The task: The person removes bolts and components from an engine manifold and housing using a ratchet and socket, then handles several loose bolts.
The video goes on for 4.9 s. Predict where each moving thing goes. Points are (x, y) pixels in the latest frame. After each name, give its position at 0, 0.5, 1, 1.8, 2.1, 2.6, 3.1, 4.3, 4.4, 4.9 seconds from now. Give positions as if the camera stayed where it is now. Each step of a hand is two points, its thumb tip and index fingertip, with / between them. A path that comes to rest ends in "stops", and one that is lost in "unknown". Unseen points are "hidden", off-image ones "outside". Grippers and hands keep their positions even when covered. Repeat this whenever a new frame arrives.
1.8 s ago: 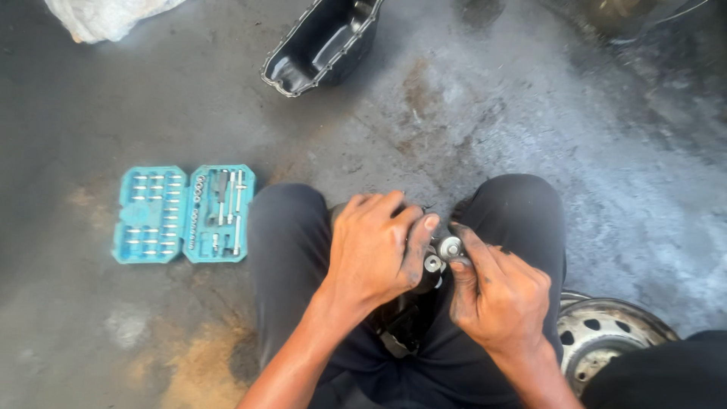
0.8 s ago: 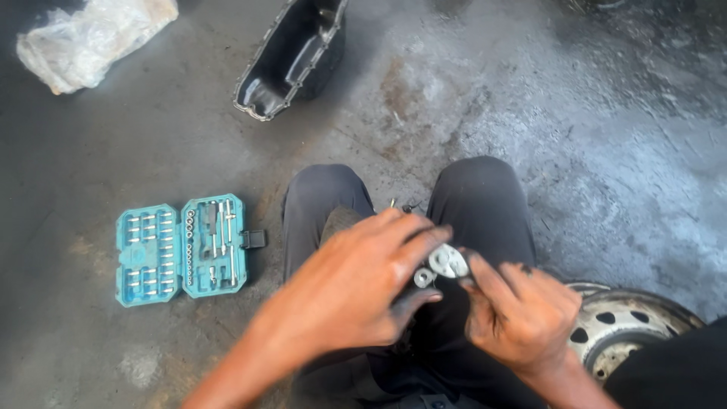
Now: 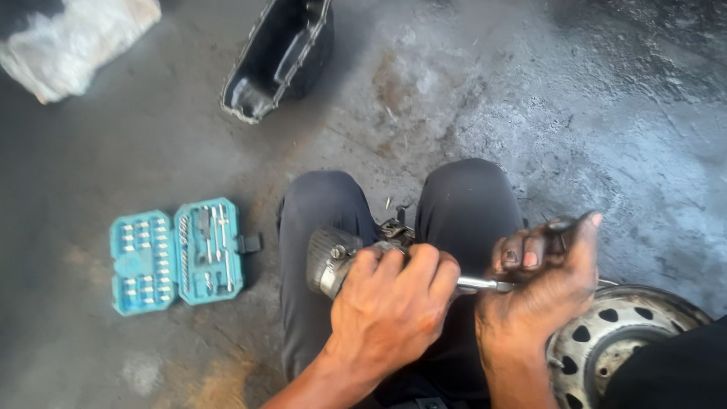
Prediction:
metal elbow pipe housing with hose: (346, 267) (330, 271) (324, 273) (400, 356) (361, 272) (350, 255) (347, 262) (358, 260) (346, 258) (345, 255)
black intake manifold: (395, 233) (382, 230) (381, 226) (444, 308) (406, 228) (398, 226) hidden hidden hidden hidden
chrome ratchet with socket extension: (477, 284) (458, 269) (451, 259) (559, 395) (480, 295) (448, 270) (448, 258) (482, 301) (474, 293) (477, 273)
left hand: (442, 281)/(440, 265) (422, 260)/(419, 256) (414, 259)/(415, 249) (508, 358)/(483, 339) (488, 307)/(471, 260) (422, 303)/(443, 250) (507, 303)/(478, 247) (469, 296)/(458, 275) (462, 293)/(454, 274) (450, 281)/(444, 264)
right hand: (614, 225)/(562, 244) (561, 182)/(526, 204) (534, 162)/(506, 193) (578, 165)/(526, 174) (503, 303)/(486, 282) (463, 288)/(459, 270) (453, 289)/(462, 266) (591, 272)/(537, 265) (580, 260)/(533, 255) (560, 229)/(522, 228)

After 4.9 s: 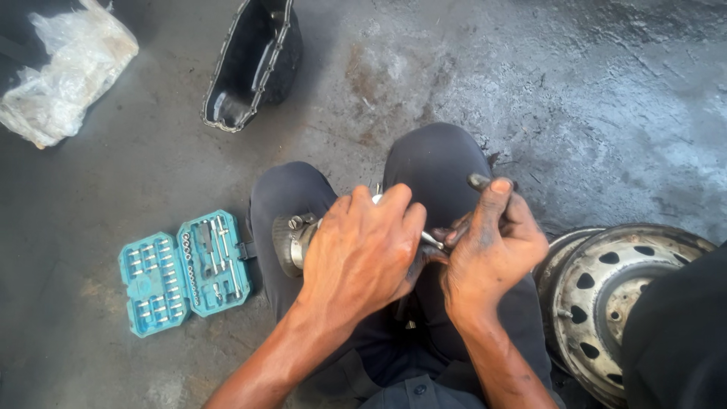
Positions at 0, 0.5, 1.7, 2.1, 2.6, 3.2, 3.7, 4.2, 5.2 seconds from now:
metal elbow pipe housing with hose: (300, 244) (296, 243) (362, 224) (353, 215) (325, 206) (298, 160) (292, 164) (295, 163) (303, 173)
black intake manifold: hidden hidden (363, 182) (351, 170) (363, 261) (333, 221) (323, 227) (322, 228) (327, 234)
chrome ratchet with socket extension: (432, 240) (431, 233) (440, 233) (420, 209) (371, 217) (330, 34) (336, 123) (347, 126) (361, 128)
left hand: (408, 252)/(397, 236) (400, 244)/(392, 235) (421, 263)/(404, 216) (408, 244)/(392, 201) (354, 233)/(347, 177) (301, 107)/(302, 85) (291, 104)/(299, 77) (299, 106)/(304, 80) (305, 118)/(307, 97)
right hand: (498, 182)/(469, 188) (483, 167)/(458, 180) (442, 158)/(447, 149) (448, 211)/(417, 174) (405, 215)/(349, 187) (341, 120)/(312, 104) (342, 135)/(348, 110) (332, 147)/(350, 131) (345, 175)/(363, 146)

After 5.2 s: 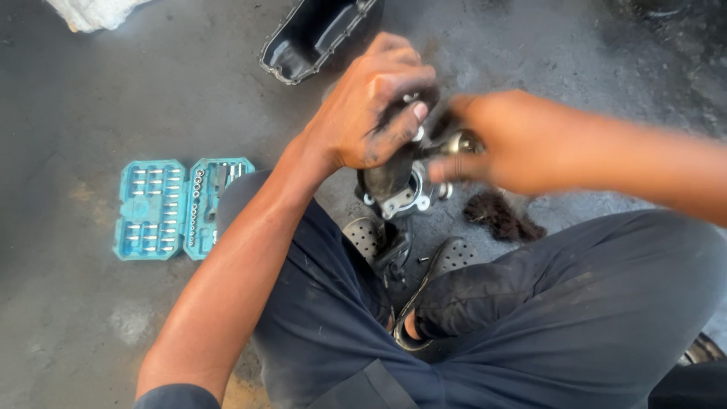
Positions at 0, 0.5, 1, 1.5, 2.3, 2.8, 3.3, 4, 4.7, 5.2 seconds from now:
metal elbow pipe housing with hose: (392, 168) (390, 161) (390, 166) (392, 163) (381, 171) (383, 174) (365, 168) (375, 150) (397, 148) (400, 139)
black intake manifold: (395, 236) (394, 234) (395, 234) (410, 230) (416, 233) (414, 234) (407, 243) (404, 241) (397, 234) (391, 231)
chrome ratchet with socket extension: (463, 143) (529, 193) (545, 136) (469, 159) (506, 212) (508, 211) (503, 221) (509, 229) (506, 232) (501, 231)
left hand: (422, 117)/(423, 94) (416, 104)/(416, 85) (421, 107)/(415, 94) (408, 98)/(398, 83) (374, 135)/(356, 122) (387, 153)/(364, 134) (378, 142)/(351, 122) (414, 128)/(386, 107) (424, 122)/(401, 98) (435, 118)/(417, 109)
right hand: (432, 184)/(452, 161) (444, 141)/(476, 167) (436, 164)/(448, 150) (439, 189)/(442, 126) (399, 222)/(420, 149) (400, 221)/(423, 150) (395, 227)/(430, 155) (395, 220)/(442, 148) (392, 212)/(447, 145) (395, 205)/(451, 147)

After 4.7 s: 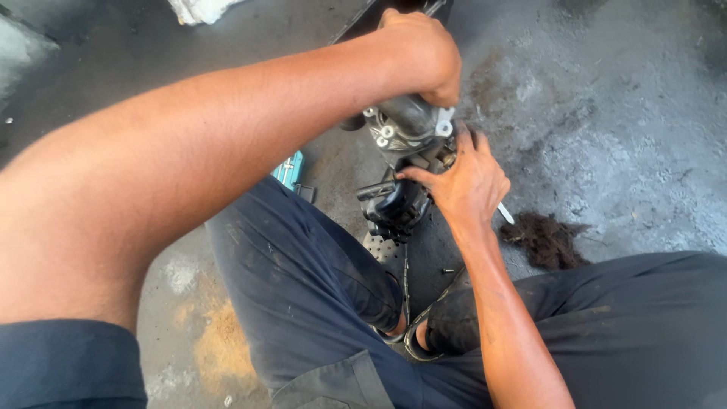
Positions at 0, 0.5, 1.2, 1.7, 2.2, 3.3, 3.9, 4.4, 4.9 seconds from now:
metal elbow pipe housing with hose: (407, 117) (410, 108) (421, 111) (426, 110) (417, 92) (406, 101) (406, 105) (391, 100) (391, 113)
black intake manifold: (398, 199) (393, 196) (401, 193) (401, 192) (388, 187) (385, 194) (388, 196) (395, 183) (388, 192)
chrome ratchet with socket extension: (504, 212) (500, 211) (507, 212) (508, 215) (502, 218) hidden (504, 224) (503, 215) (495, 196)
left hand: (432, 93)/(417, 70) (442, 89)/(431, 82) (450, 93)/(439, 73) (451, 95)/(441, 63) (365, 96)/(403, 38) (345, 76)/(414, 37) (356, 80)/(415, 44) (342, 101)/(405, 41) (366, 139)/(398, 65)
right hand: (396, 178)/(459, 121) (401, 172)/(462, 124) (404, 173)/(469, 122) (406, 171)/(471, 125) (411, 177)/(467, 131) (411, 187)/(466, 132) (409, 190)/(466, 135) (405, 186)/(457, 138) (403, 192)/(457, 139)

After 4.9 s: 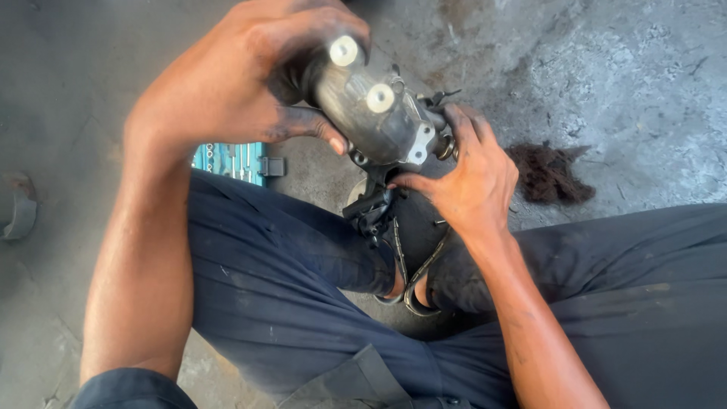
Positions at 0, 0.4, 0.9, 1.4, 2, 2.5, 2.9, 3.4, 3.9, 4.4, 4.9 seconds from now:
metal elbow pipe housing with hose: (363, 108) (360, 101) (353, 111) (341, 111) (340, 95) (334, 89) (338, 85) (337, 81) (325, 101) (327, 112) (325, 108)
black intake manifold: (381, 199) (370, 205) (357, 206) (358, 205) (358, 198) (361, 193) (363, 192) (364, 191) (356, 203) (355, 211) (357, 210)
chrome ratchet with socket extension: (510, 172) (500, 155) (486, 132) (520, 93) (413, 68) (419, 56) (422, 50) (419, 58) (416, 66) (414, 75) (410, 68)
left hand: (338, 147)/(359, 40) (318, 133)/(344, 32) (327, 139)/(364, 34) (317, 146)/(347, 39) (314, 133)/(339, 18) (312, 126)/(334, 11) (308, 119)/(323, 18) (306, 119)/(321, 20) (298, 134)/(331, 23) (292, 143)/(324, 37) (279, 141)/(297, 35)
right hand: (397, 183)/(450, 107) (393, 184)/(445, 103) (434, 133)/(462, 78) (404, 90)/(376, 64) (407, 81)/(383, 62) (392, 79)/(384, 45) (389, 75)/(379, 38) (388, 67)/(372, 42) (385, 83)/(365, 66) (382, 97)/(369, 63) (371, 95)/(367, 66)

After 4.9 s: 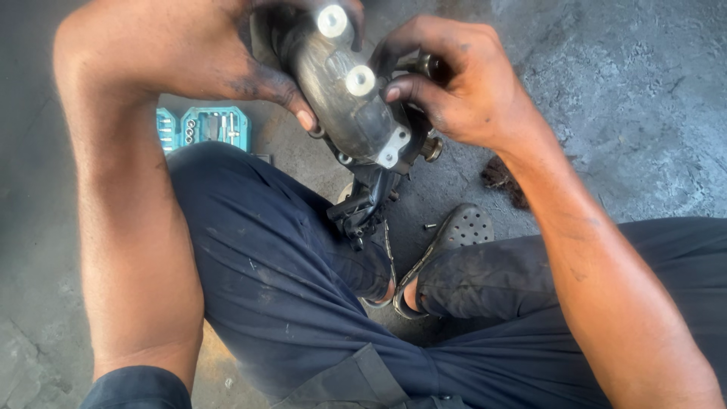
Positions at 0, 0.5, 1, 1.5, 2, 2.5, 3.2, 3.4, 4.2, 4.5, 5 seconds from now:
metal elbow pipe housing with hose: (343, 97) (338, 92) (339, 91) (334, 99) (335, 99) (343, 85) (376, 82) (369, 79) outside outside outside
black intake manifold: (366, 202) (367, 197) (367, 198) (370, 200) (366, 205) (351, 192) (305, 148) stops
chrome ratchet with socket extension: (429, 65) (423, 61) (417, 58) (416, 64) (414, 71) (431, 73) (450, 76) (455, 62) (552, 62) (573, 101) (552, 134)
short steel bolt: hidden hidden hidden hidden hidden hidden hidden hidden (552, 8) (576, 53) (549, 93)
left hand: (293, 126)/(323, 19) (301, 120)/(344, 16) (300, 123)/(342, 11) (300, 130)/(339, 25) (300, 131)/(344, 28) (292, 110)/(344, 15) (353, 117)/(375, 17) (338, 111)/(364, 11) (322, 70)/outside (352, 20)/outside (357, 25)/outside
right hand: (388, 89)/(388, 59) (393, 78)/(374, 49) (379, 89)/(377, 51) (380, 89)/(366, 69) (384, 95)/(375, 66) (384, 71)/(382, 50) (427, 80)/(411, 60) (425, 63)/(411, 50) (571, 2)/outside (594, 54)/(580, 45) (555, 104)/(555, 89)

